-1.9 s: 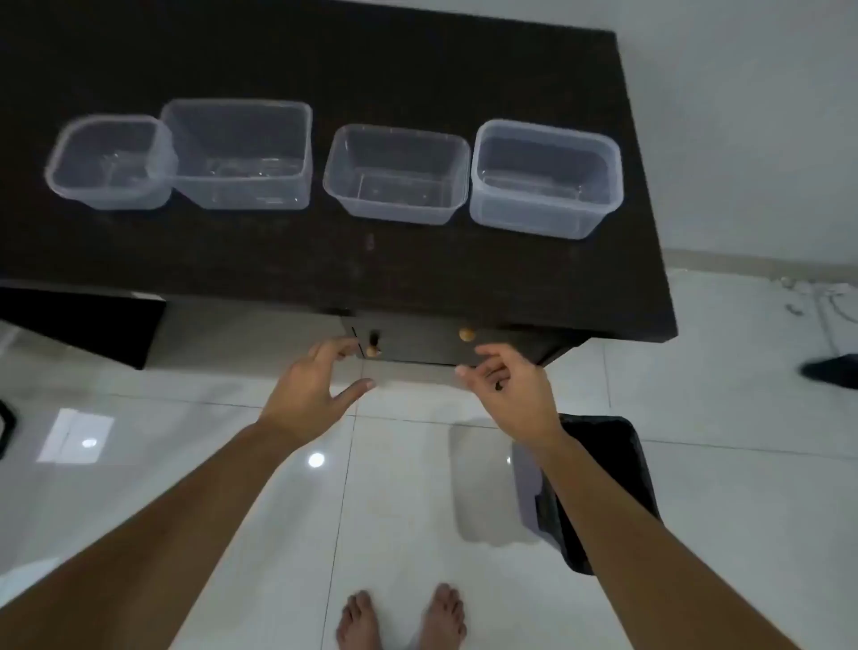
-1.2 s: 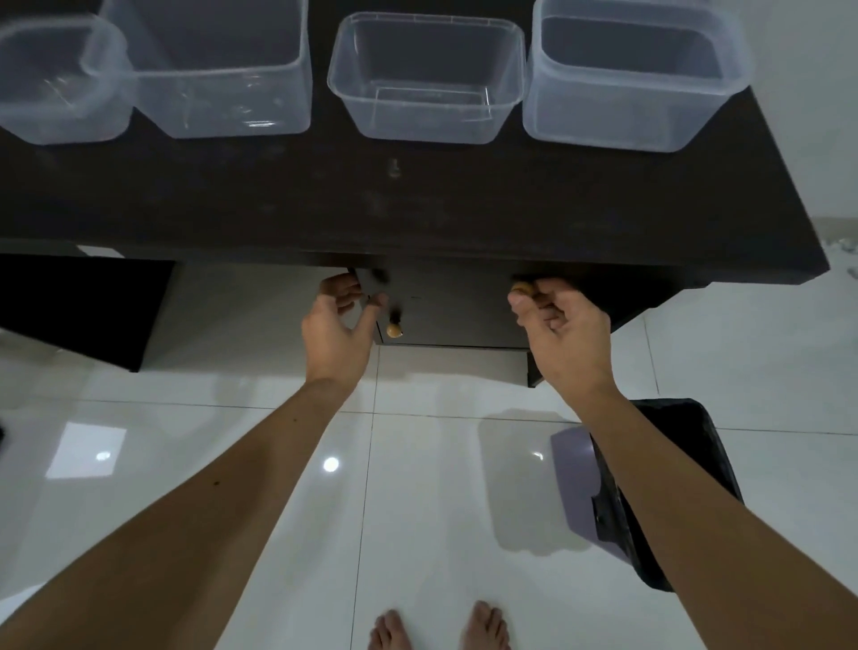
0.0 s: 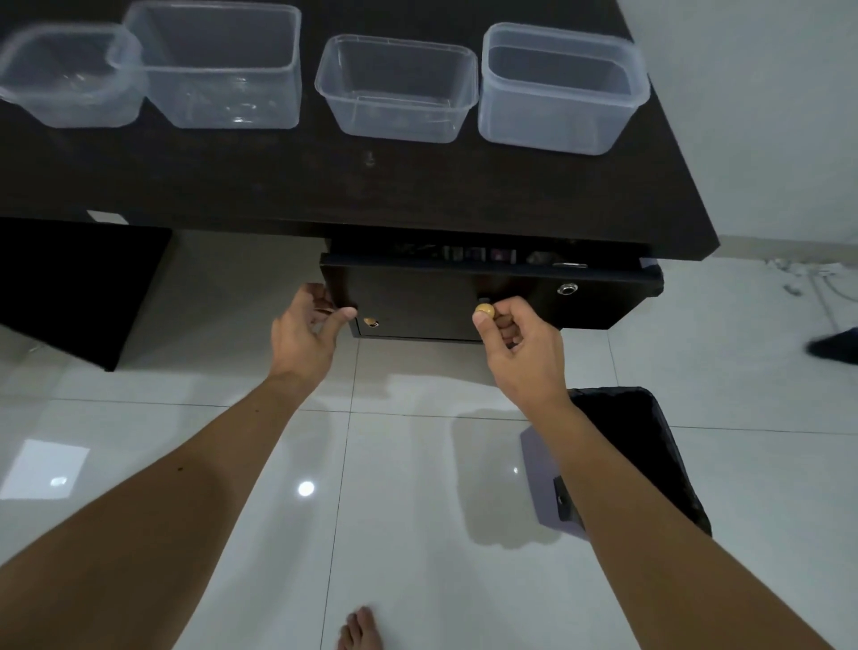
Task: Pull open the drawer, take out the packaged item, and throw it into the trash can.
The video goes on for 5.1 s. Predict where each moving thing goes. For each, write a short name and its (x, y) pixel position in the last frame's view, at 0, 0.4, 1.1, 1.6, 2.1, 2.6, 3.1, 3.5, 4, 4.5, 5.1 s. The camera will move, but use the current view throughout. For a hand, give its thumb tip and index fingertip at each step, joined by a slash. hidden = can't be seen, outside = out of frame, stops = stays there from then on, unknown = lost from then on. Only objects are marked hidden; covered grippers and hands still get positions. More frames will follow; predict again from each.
dark wooden drawer: (489, 279) (490, 304) (497, 341) (496, 348) (498, 347) (495, 353) (486, 360) (483, 358) (478, 351) stops
bunch of purple and white plastic packets: (463, 253) (463, 253) (463, 253) (463, 253) (463, 253) (463, 253) (463, 253) (463, 253) (463, 253) (454, 358) (471, 349)
left hand: (353, 306)/(337, 298) (346, 371)/(330, 358) (342, 436)/(321, 424) (341, 455)/(320, 438) (306, 409)/(290, 358) (413, 442)/(344, 316) (394, 449)/(340, 324) (395, 445)/(336, 325) (393, 365)/(346, 262) (461, 354)/(441, 282) (476, 337)/(473, 316)
right hand: (481, 312)/(488, 323) (488, 382)/(496, 391) (496, 455)/(502, 456) (495, 472)/(501, 472) (615, 455)/(624, 441) (611, 430)/(644, 384) (613, 455)/(642, 410) (608, 454)/(634, 408) (552, 374)/(580, 324) (490, 366)/(512, 319) (494, 338)/(504, 305)

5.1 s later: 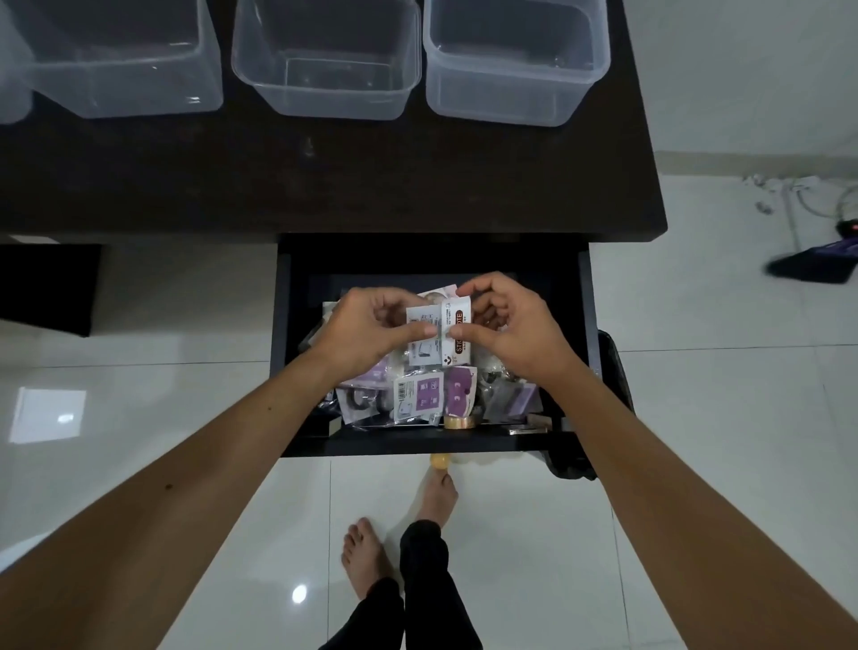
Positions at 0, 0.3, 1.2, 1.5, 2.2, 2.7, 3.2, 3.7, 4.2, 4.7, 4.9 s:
bunch of purple and white plastic packets: (429, 342) (415, 337) (422, 317) (430, 313) (421, 320) (392, 308) (393, 307) (410, 320) (407, 333) (353, 301) (346, 306)
left hand: (432, 334)/(430, 309) (410, 326)/(408, 316) (400, 312)/(408, 275) (411, 313)/(417, 265) (419, 321)/(423, 274) (377, 310)/(386, 278) (383, 308)/(394, 269) (390, 328)/(405, 293) (402, 339)/(406, 300) (335, 295)/(346, 266) (329, 299)/(336, 271)
right hand: (450, 333)/(459, 297) (488, 350)/(488, 311) (503, 311)/(502, 291) (483, 311)/(484, 296) (463, 323)/(477, 291) (464, 352)/(465, 330) (468, 361)/(470, 341) (453, 313)/(449, 292) (430, 312)/(437, 286) (408, 359)/(407, 334) (387, 370)/(401, 309)

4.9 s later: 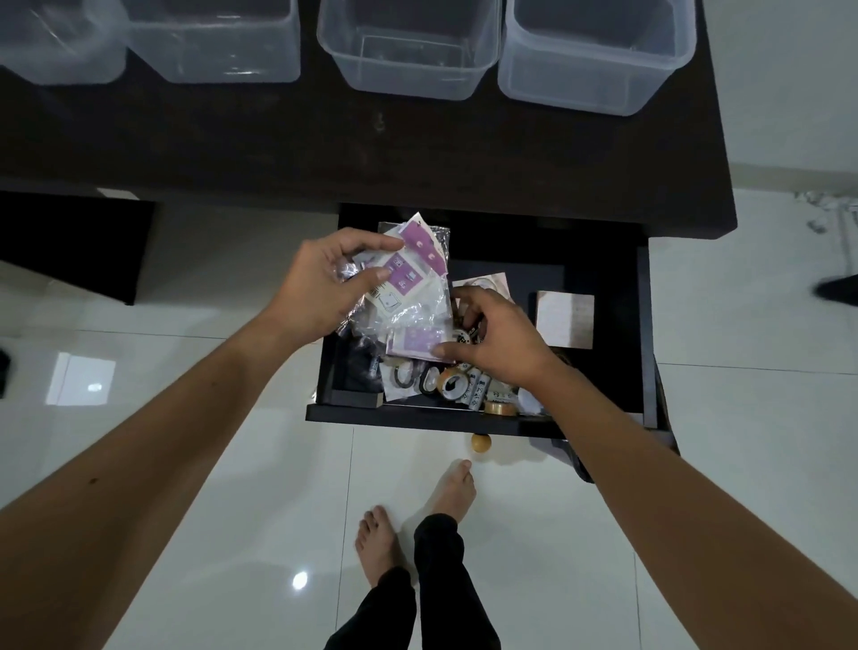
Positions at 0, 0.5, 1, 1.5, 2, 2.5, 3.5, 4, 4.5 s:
bunch of purple and white plastic packets: (402, 281) (403, 278) (424, 284) (509, 301) (487, 311) (508, 307) (437, 286) (317, 314) (301, 330)
left hand: (386, 273)/(396, 245) (386, 272)/(392, 246) (409, 274)/(420, 252) (504, 306)/(507, 270) (479, 312)/(498, 265) (502, 294)/(509, 282) (424, 275)/(411, 271) (307, 304)/(311, 262) (285, 321)/(291, 290)
right hand: (434, 350)/(450, 292) (451, 346)/(459, 299) (555, 323)/(569, 276) (551, 333)/(558, 287) (561, 386)/(544, 368) (551, 314)/(557, 300) (519, 343)/(515, 321) (435, 336)/(444, 304) (413, 320)/(431, 303)

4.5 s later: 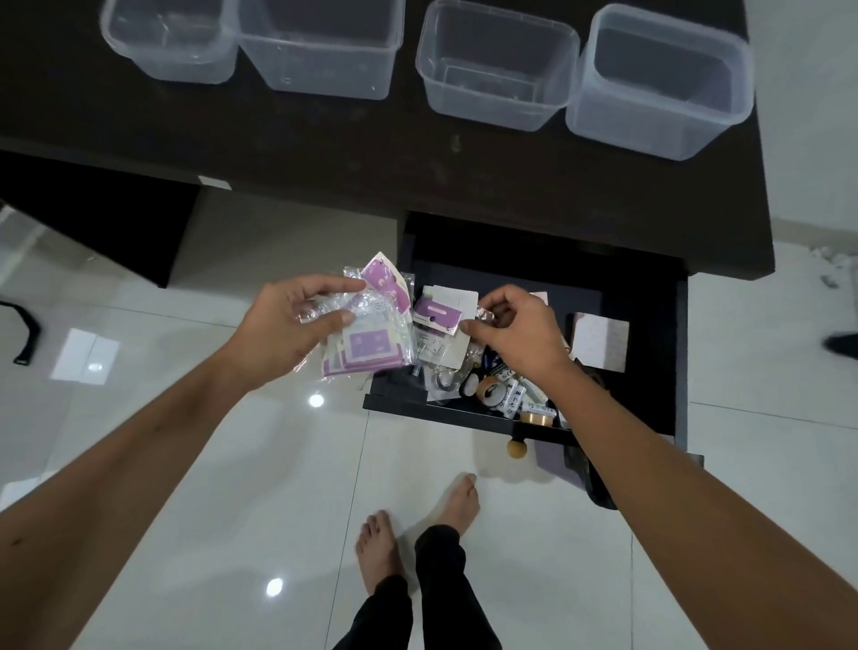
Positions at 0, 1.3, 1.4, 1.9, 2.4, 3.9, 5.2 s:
bunch of purple and white plastic packets: (365, 324) (467, 331) (448, 324) (390, 311) (402, 312) (814, 435) hidden
left hand: (351, 315)/(362, 286) (460, 320)/(459, 303) (437, 315)/(435, 301) (376, 311)/(374, 280) (392, 312)/(395, 245) (797, 418)/(820, 371) (747, 469)/(724, 422)
right hand: (462, 327)/(480, 313) (502, 320)/(513, 294) (499, 310)/(504, 295) (464, 338)/(484, 308) (501, 328)/(512, 318) (818, 442)/(829, 408) (755, 457)/(771, 428)

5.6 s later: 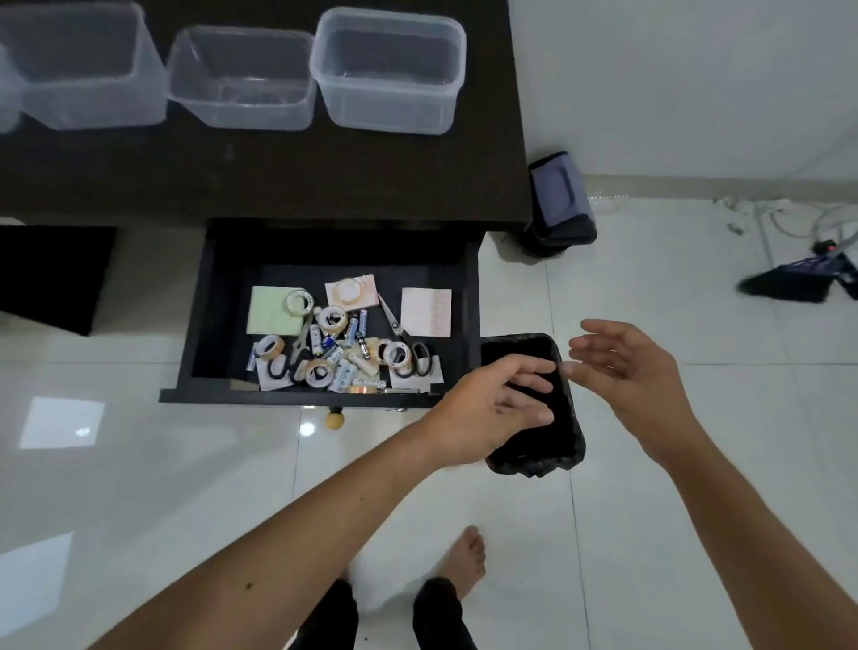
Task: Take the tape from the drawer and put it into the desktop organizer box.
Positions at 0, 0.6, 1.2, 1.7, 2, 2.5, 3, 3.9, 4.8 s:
stack of tan tape rolls: (331, 319) (331, 319) (340, 322) (330, 317) (328, 318) (331, 310) (338, 309) (310, 300) (308, 296)
small tan tape roll: (397, 354) (397, 354) (403, 348) (395, 349) (385, 326) (360, 311) (351, 311) hidden hidden
left hand: (545, 414)/(549, 368) (320, 341)/(321, 307) (339, 338)/(339, 301) (338, 332)/(326, 305) (337, 337)/(332, 299) (335, 317)/(340, 296) (332, 317)/(338, 297) (301, 309)/(311, 284) (302, 313)/(310, 280)
right hand: (565, 371)/(580, 329) (392, 366)/(386, 330) (381, 361)/(381, 330) (380, 366)/(376, 333) (367, 340)/(370, 305) (341, 326)/(340, 292) (335, 331)/(333, 289) (344, 304)/(344, 271) (316, 313)/(307, 277)

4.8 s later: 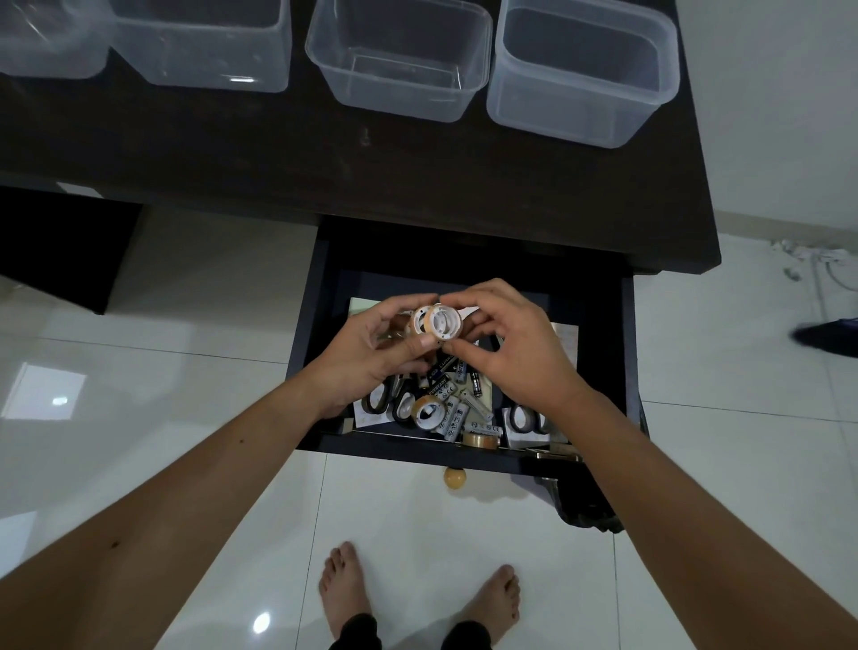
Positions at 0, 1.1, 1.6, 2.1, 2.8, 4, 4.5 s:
stack of tan tape rolls: (434, 322) (390, 300) (319, 294) (319, 296) (323, 301) (399, 316) (418, 330)
stack of tan tape rolls: (428, 411) (426, 402) (407, 326) (409, 325) (371, 365) (486, 385) (489, 409)
left hand: (430, 343)/(436, 302) (395, 324)/(398, 278) (321, 323)/(326, 269) (320, 326)/(327, 271) (323, 335)/(326, 277) (400, 346)/(404, 288) (421, 357)/(424, 302)
right hand: (445, 345)/(441, 300) (429, 404)/(433, 390) (412, 321)/(415, 313) (400, 358)/(400, 305) (364, 387)/(359, 351) (481, 409)/(454, 378) (498, 440)/(462, 415)

